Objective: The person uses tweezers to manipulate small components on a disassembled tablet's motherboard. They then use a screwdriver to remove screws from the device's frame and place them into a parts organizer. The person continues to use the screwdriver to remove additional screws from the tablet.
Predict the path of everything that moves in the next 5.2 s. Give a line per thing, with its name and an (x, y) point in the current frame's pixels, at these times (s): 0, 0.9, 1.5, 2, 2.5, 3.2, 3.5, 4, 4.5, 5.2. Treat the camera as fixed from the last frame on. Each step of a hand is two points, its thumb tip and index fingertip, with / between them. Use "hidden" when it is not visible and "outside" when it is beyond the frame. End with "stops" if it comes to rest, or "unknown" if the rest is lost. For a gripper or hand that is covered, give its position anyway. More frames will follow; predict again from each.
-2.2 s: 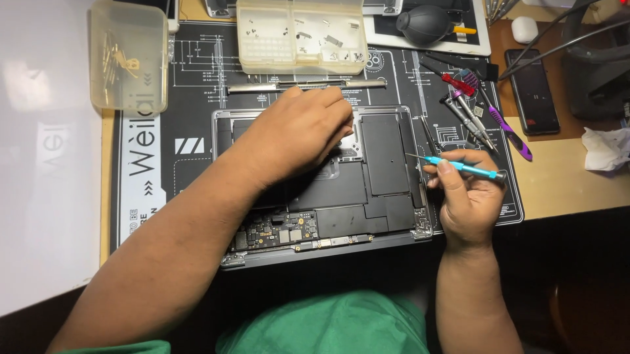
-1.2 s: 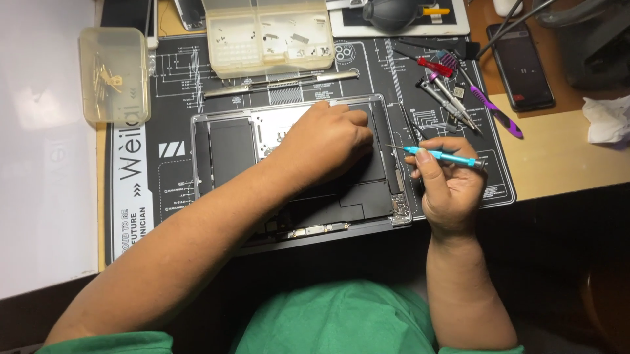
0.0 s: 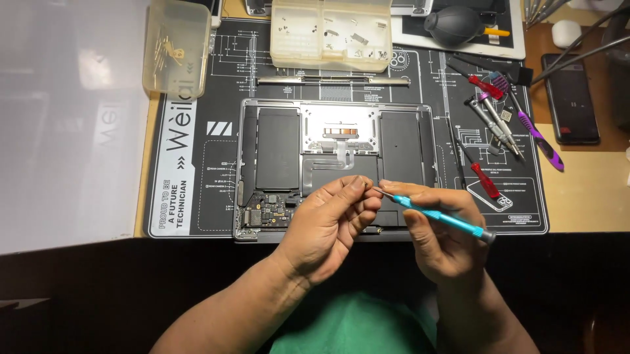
blue precision screwdriver: (437, 215) (448, 213) (490, 202) (543, 181) (479, 140) (479, 136) (481, 139) (494, 124) (537, 170) (498, 174)
left hand: (361, 182)/(374, 186) (372, 174)/(386, 184) (403, 179)/(405, 177) (381, 166)/(390, 167) (376, 172)/(387, 182) (364, 172)/(373, 173) (363, 173)/(371, 174) (287, 173)/(296, 172) (179, 124)/(185, 129) (179, 130)/(186, 132)
right hand: (411, 216)/(413, 200) (411, 203)/(418, 194) (461, 195)/(469, 187) (520, 168)/(526, 162) (479, 149)/(469, 139) (474, 141)/(478, 137) (489, 140)/(488, 141) (508, 134)/(508, 134) (512, 158)/(517, 156) (477, 167)/(484, 168)

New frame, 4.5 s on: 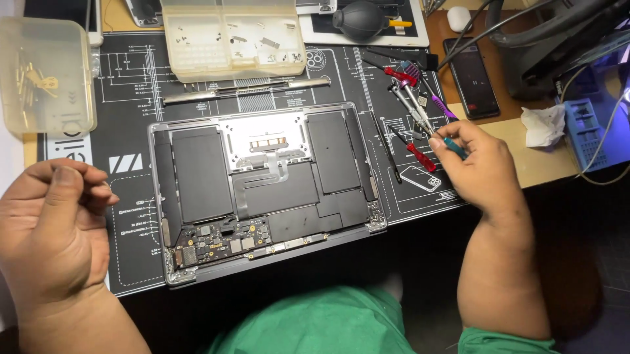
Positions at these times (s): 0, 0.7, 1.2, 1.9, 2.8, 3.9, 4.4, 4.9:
blue precision screwdriver: (457, 149) (426, 158) (431, 168) (409, 248) (407, 236) (390, 266) (410, 254) (389, 247)
left hand: (67, 170)/(79, 175) (71, 177)/(81, 178) (67, 176)/(79, 180) (107, 171)/(115, 171) (119, 167)/(127, 168) (118, 163)/(121, 165) (139, 180)/(144, 180) (233, 147)/(225, 152)
right hand: (435, 142)/(438, 139) (407, 155)/(413, 154) (406, 164)/(406, 159) (381, 247)/(382, 201) (381, 235)/(376, 194) (379, 248)/(358, 259) (396, 242)/(379, 235) (370, 246)/(364, 242)

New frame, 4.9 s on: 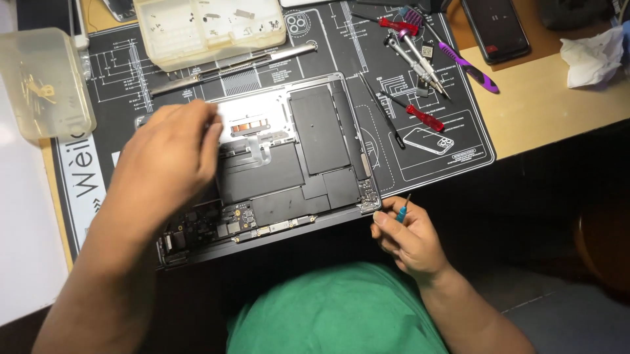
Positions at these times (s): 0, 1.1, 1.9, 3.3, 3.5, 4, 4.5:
blue precision screwdriver: (400, 217) (402, 218) (408, 219) (406, 227) (459, 183) (442, 130) (513, 89)
opened laptop chassis: (256, 169) (265, 179) (264, 179) (250, 168) stops
left hand: (217, 128)/(213, 133) (286, 100)/(283, 106) (288, 114)/(274, 120) (112, 190)/(118, 192) (105, 186)/(111, 191) (110, 185)/(119, 190) (112, 186)/(119, 191)
right hand: (378, 217)/(373, 214) (385, 214)/(371, 221) (384, 216)/(377, 212) (376, 214)/(397, 224) (428, 160)/(437, 162) (428, 120)/(428, 107) (491, 74)/(481, 68)

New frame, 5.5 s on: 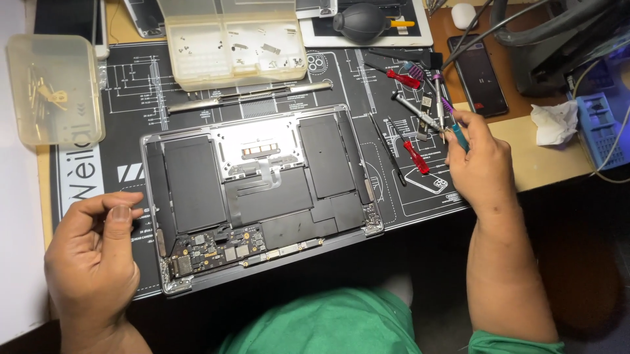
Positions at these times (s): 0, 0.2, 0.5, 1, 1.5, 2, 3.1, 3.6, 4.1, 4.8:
blue precision screwdriver: (462, 140) (461, 140) (476, 140) (324, 251) (318, 240) (320, 245) (339, 240) (341, 238) (364, 232) (428, 183)
small metal bracket: hidden hidden hidden hidden hidden hidden (301, 222) (306, 219) (330, 213) (380, 175)
gray screwdriver with black cap: (415, 111) (420, 115) (401, 130) stops
left hand: (121, 206)/(128, 204) (120, 206)/(130, 204) (111, 211)/(120, 209) (293, 234)/(300, 232) (298, 249)/(300, 239) (293, 232)/(296, 224) (283, 210)/(296, 206) (287, 210)/(300, 206) (280, 209)/(301, 196) (341, 242)/(354, 224)
right hand: (452, 136)/(453, 118) (460, 140)/(452, 130) (454, 128)/(460, 122) (313, 251)/(316, 238) (321, 247)/(312, 239) (323, 255)/(319, 248) (329, 242)/(328, 226) (333, 239)/(332, 222) (356, 232)/(366, 214) (418, 187)/(421, 175)

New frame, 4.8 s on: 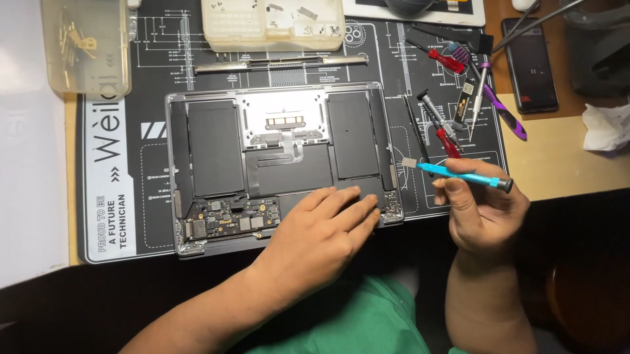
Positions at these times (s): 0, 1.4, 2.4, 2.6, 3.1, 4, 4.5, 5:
blue precision screwdriver: (461, 176) (412, 177) (408, 170) (405, 168) (407, 167) (401, 170) (405, 170) (455, 162)
small metal bracket: (408, 162) (384, 181) (381, 181) hidden hidden hidden hidden hidden
right hand: (449, 179)/(453, 167) (405, 186)/(431, 171) (400, 181)/(425, 163) (402, 171)/(426, 161) (410, 175)/(428, 155) (400, 176)/(418, 164) (398, 174)/(420, 160) (447, 166)/(505, 145)

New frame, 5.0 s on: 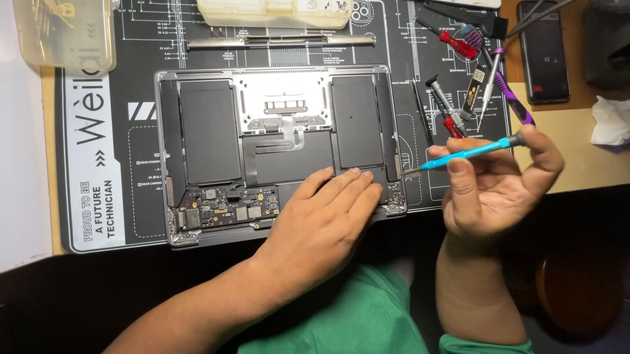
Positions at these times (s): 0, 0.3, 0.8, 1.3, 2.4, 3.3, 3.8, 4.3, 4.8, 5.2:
blue precision screwdriver: (467, 153) (443, 191) (441, 201) (409, 100) (441, 147) (446, 190) (438, 190) (441, 197) (480, 185) (446, 189)
left hand: (369, 212)/(377, 191) (404, 218)/(396, 200) (407, 227)/(399, 214) (343, 189)/(343, 176) (369, 171)/(372, 177) (341, 171)/(352, 171) (343, 172)/(353, 173) (343, 169)/(359, 170) (377, 219)/(375, 204) (371, 208)/(373, 201)
right hand: (457, 158)/(522, 137) (434, 197)/(497, 173) (432, 209)/(495, 182) (397, 104)/(447, 86) (432, 148)/(496, 124) (429, 191)/(523, 196) (418, 192)/(513, 197) (418, 201)/(515, 210) (467, 182)/(538, 174) (440, 186)/(493, 173)

